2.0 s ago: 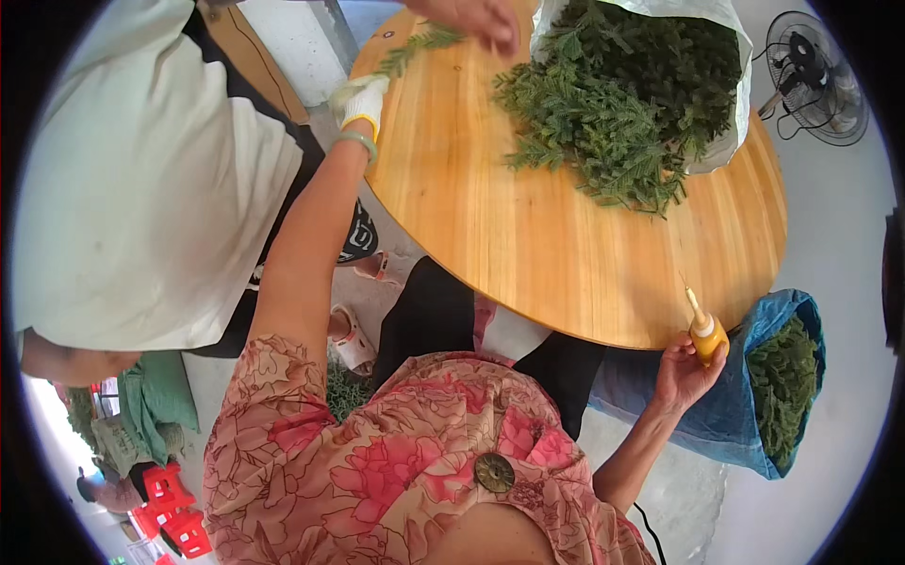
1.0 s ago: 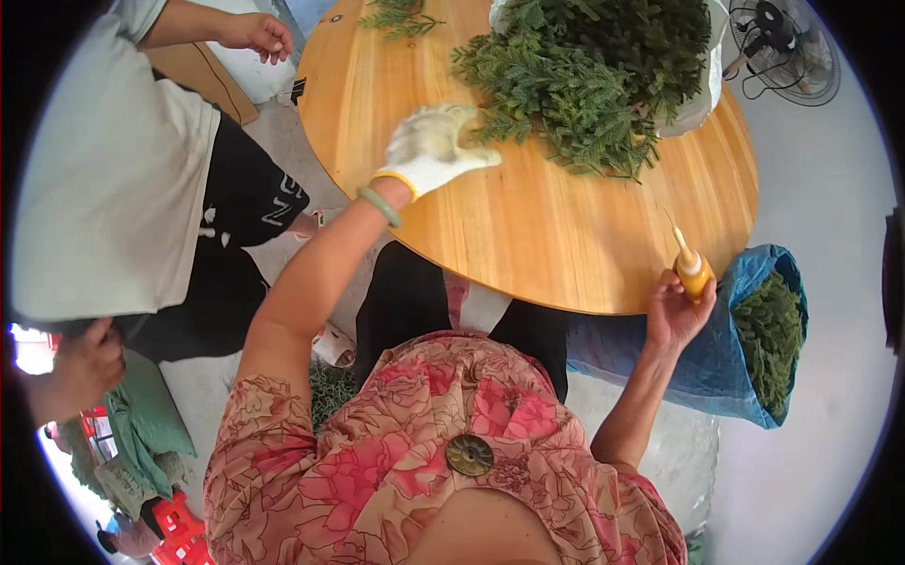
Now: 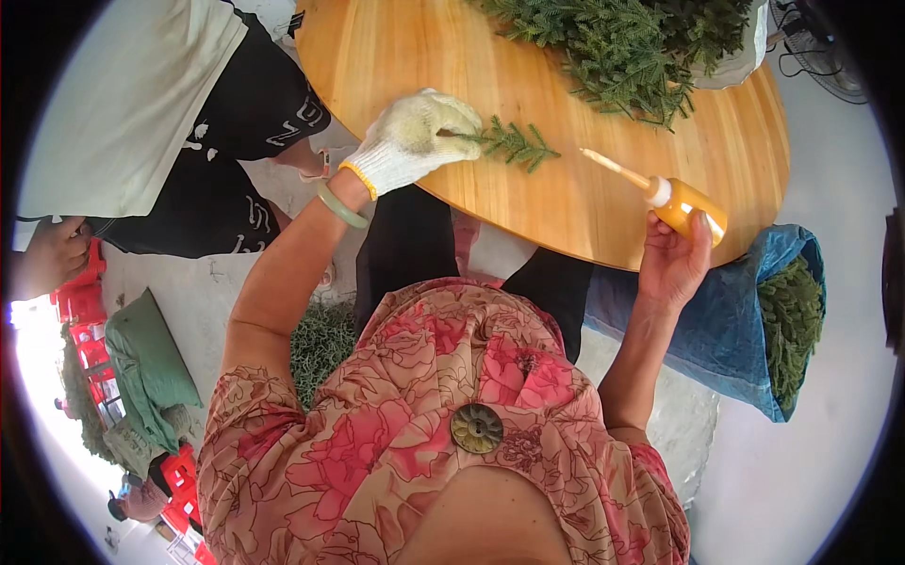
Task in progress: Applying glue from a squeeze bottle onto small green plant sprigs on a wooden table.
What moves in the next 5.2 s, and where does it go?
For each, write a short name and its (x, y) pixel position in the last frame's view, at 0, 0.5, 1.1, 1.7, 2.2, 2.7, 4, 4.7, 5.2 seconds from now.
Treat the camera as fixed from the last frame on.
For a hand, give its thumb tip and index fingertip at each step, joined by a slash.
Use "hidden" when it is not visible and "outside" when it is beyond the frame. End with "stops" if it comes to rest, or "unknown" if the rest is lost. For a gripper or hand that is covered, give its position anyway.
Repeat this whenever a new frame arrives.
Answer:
yellow squeeze glue bottle: (687, 210) (683, 203) (662, 210) (659, 208) (656, 208) (653, 208) (655, 209) (659, 214) (659, 217)
left hand: (474, 151)/(468, 138) (473, 147)/(479, 129) (476, 152)/(489, 134) (472, 147)/(486, 136) (475, 149)/(486, 142) (475, 152)/(488, 144) (474, 156)/(487, 142) stops
right hand: (704, 216)/(694, 199) (701, 211)/(687, 189) (670, 213)/(668, 196) (671, 212)/(665, 194) unknown

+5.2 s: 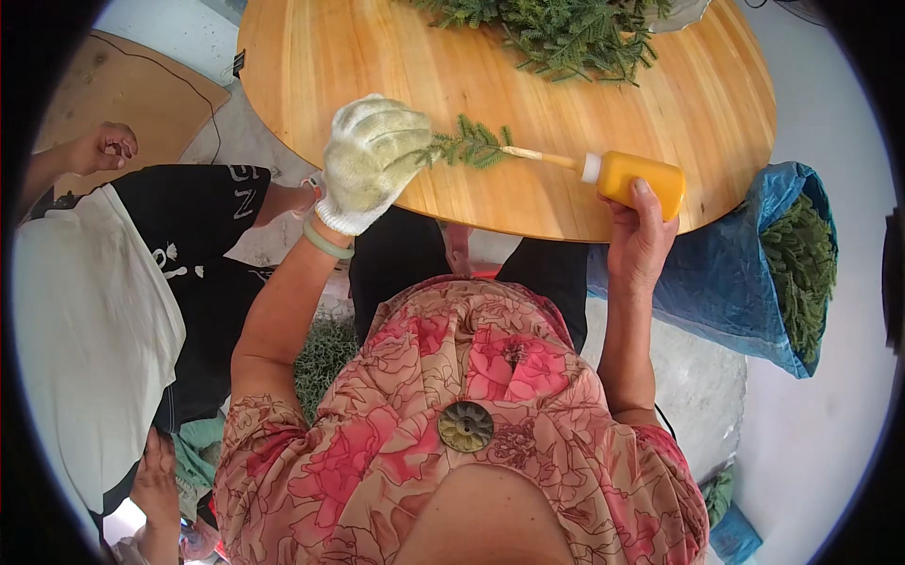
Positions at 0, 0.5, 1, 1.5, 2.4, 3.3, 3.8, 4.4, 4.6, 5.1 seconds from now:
yellow squeeze glue bottle: (638, 184) (638, 184) (647, 189) (656, 195) (702, 227) (717, 235) (700, 231) (706, 228) (709, 233) (708, 212)
small green sprig: (468, 145) (468, 146) (470, 145) (473, 144) (381, 23) outside hidden hidden hidden hidden
small green sprig: hidden hidden hidden hidden hidden hidden (665, 14) (527, 214) (527, 214) (545, 225)
right hand: (641, 181)/(648, 167) (644, 182)/(646, 167) (646, 185)/(657, 176) (659, 189)/(664, 179) (721, 237)/(707, 211) (736, 248)/(720, 215) (718, 241)/(701, 211) (727, 241)/(708, 208) (729, 245)/(711, 213) (729, 223)/(712, 193)

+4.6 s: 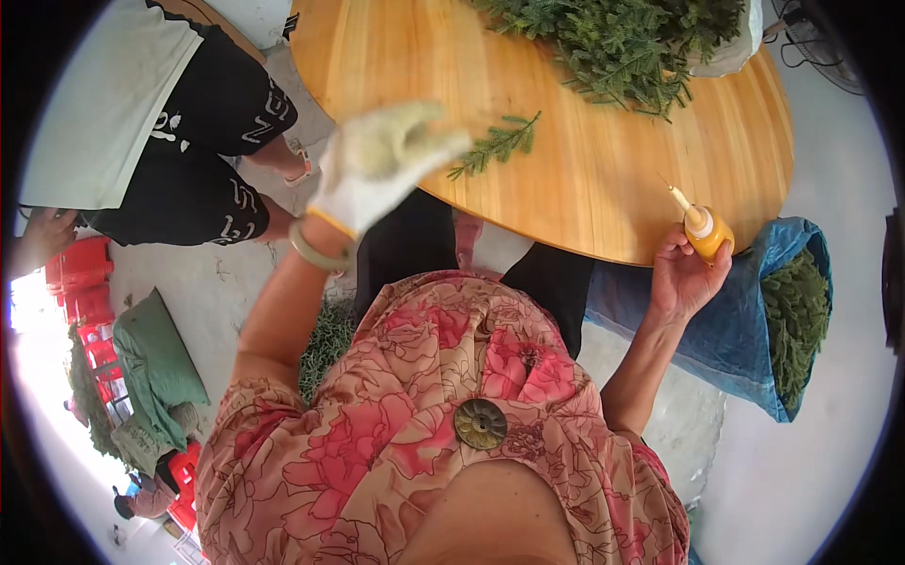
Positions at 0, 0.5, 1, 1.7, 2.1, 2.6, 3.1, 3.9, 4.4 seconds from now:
yellow squeeze glue bottle: (707, 233) (706, 202) (685, 217) (686, 222) (680, 219) (675, 218) (676, 221) (683, 238) (688, 250)
small green sprig: (498, 144) (514, 166) (529, 148) (533, 150) (539, 151) (540, 154) (543, 161) (547, 165) (550, 167)
left hand: (454, 146)/(425, 114) (467, 175)/(475, 163) (481, 162)/(484, 150) (502, 159)/(499, 125) (504, 159)/(510, 124) (503, 161)/(514, 130) (503, 163)/(509, 140) stops
right hand: (729, 247)/(710, 213) (729, 213)/(712, 184) (702, 226)/(691, 206) (699, 229)/(695, 206) (685, 224)/(696, 202) (672, 220)/(687, 199) (674, 224)/(690, 203) (681, 238)/(698, 222) (685, 249)/(701, 235)

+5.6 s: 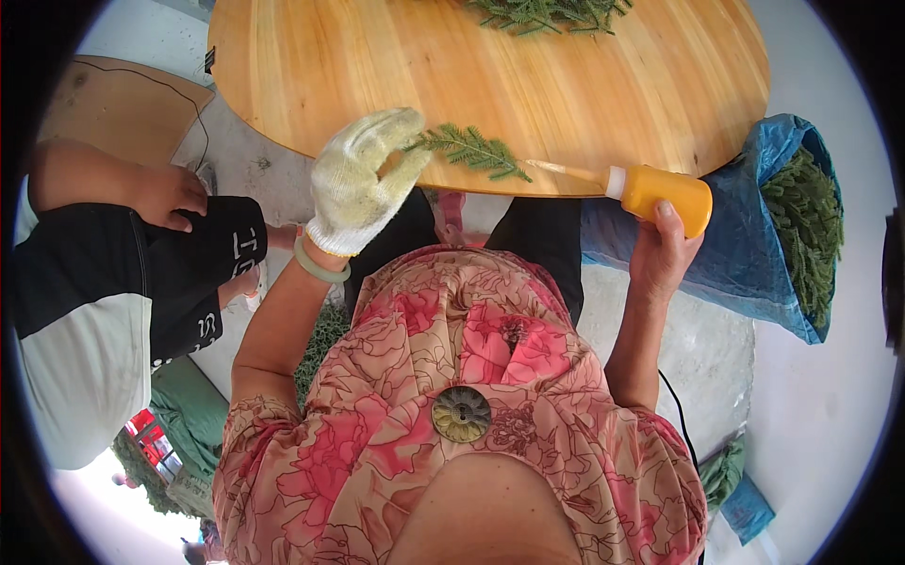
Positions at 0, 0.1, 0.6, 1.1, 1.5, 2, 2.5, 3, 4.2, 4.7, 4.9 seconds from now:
yellow squeeze glue bottle: (665, 198) (665, 201) (670, 209) (670, 219) (678, 222) (697, 239) (722, 218) (735, 206) (711, 153) (673, 120) (666, 119)
small green sprig: (475, 150) (474, 151) (481, 155) (480, 159) (474, 155) (453, 113) outside outside hidden hidden hidden
left hand: (416, 151)/(413, 118) (417, 152)/(413, 118) (418, 154)/(413, 121) (415, 155)/(409, 125) (410, 154)/(404, 124) (359, 97)/(330, 88) outside outside (507, 126)/(482, 104) (509, 135)/(493, 110) (507, 133)/(491, 110)
right hand: (662, 202)/(675, 179) (662, 204)/(676, 181) (666, 216)/(684, 186) (667, 223)/(688, 197) (685, 230)/(690, 199) (711, 249)/(701, 224) (735, 227)/(723, 200) (750, 218)/(736, 187) (730, 161)/(712, 131) (682, 123)/(677, 104) (671, 117)/(667, 98)

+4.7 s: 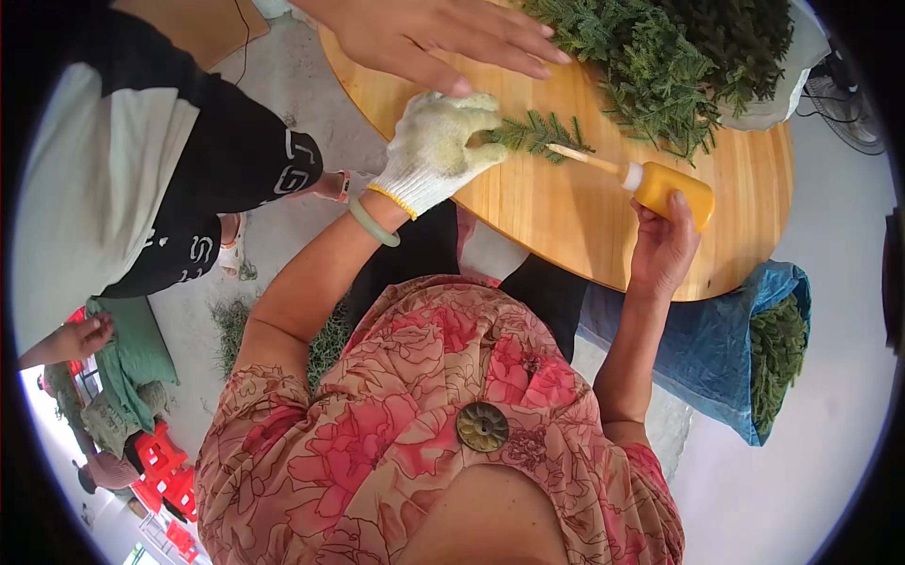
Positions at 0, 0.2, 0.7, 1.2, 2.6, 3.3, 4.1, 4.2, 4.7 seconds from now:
yellow squeeze glue bottle: (670, 192) (664, 188) (654, 180) (651, 176) (652, 175) (674, 191) (687, 221) (688, 225) (696, 239)
left hand: (499, 152)/(494, 124) (498, 150)/(492, 123) (500, 147)/(495, 122) (505, 148)/(504, 113) (498, 143)/(502, 115) (496, 143)/(500, 117) (486, 142)/(492, 115) stops
right hand: (680, 194)/(677, 179) (670, 186)/(670, 169) (657, 176)/(664, 163) (648, 170)/(661, 162) (643, 170)/(671, 161) (669, 183)/(690, 176) (686, 215)/(703, 209) (688, 218)/(702, 213) (697, 235)/(706, 227)

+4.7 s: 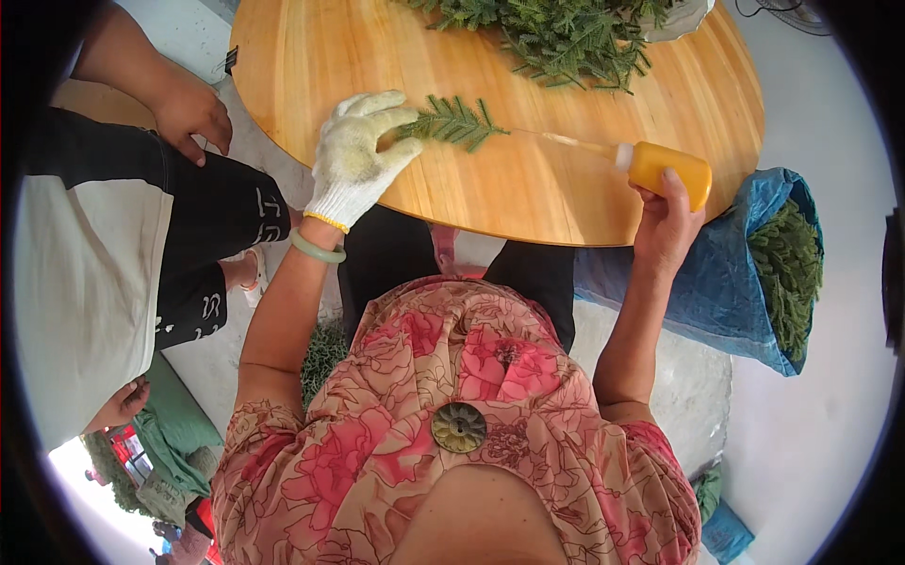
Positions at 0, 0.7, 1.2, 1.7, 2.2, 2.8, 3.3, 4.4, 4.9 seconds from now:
yellow squeeze glue bottle: (667, 174) (693, 185) (690, 193) (698, 196) (704, 197) (702, 196) (698, 188) (705, 195) (705, 188)
small green sprig: (455, 124) (422, 108) outside outside outside hidden hidden hidden hidden
small green sprig: hidden hidden hidden hidden (355, 6) (514, 161) (521, 209) (497, 155) (497, 155)
left hand: (410, 145)/(407, 116) (384, 129)/(377, 108) (294, 1)/(283, 7) outside (343, 41)/(337, 36) (454, 176)/(463, 158) (459, 199)/(479, 188) (431, 165)/(426, 136) (467, 202)/(461, 108)
right hand: (665, 169)/(675, 158) (712, 193)/(694, 166) (708, 201)/(691, 175) (720, 206)/(696, 174) (721, 207)/(702, 177) (725, 208)/(702, 173) (721, 199)/(698, 167) (725, 204)/(706, 177) (728, 195)/(706, 168)

